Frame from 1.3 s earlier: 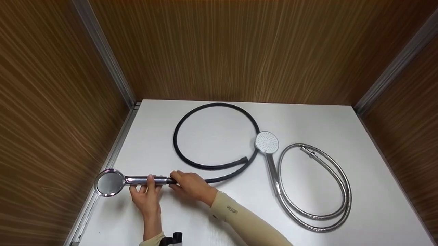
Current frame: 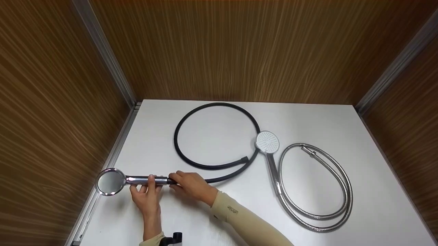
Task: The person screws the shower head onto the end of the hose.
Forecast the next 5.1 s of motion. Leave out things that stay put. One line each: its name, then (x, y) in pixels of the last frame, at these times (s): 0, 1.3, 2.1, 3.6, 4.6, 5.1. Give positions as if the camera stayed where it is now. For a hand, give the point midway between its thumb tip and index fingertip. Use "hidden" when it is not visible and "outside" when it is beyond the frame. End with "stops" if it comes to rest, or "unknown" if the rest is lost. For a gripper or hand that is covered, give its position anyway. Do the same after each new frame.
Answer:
left hand: (151, 173) (151, 174) (151, 174) (151, 174) (154, 178) (158, 180)

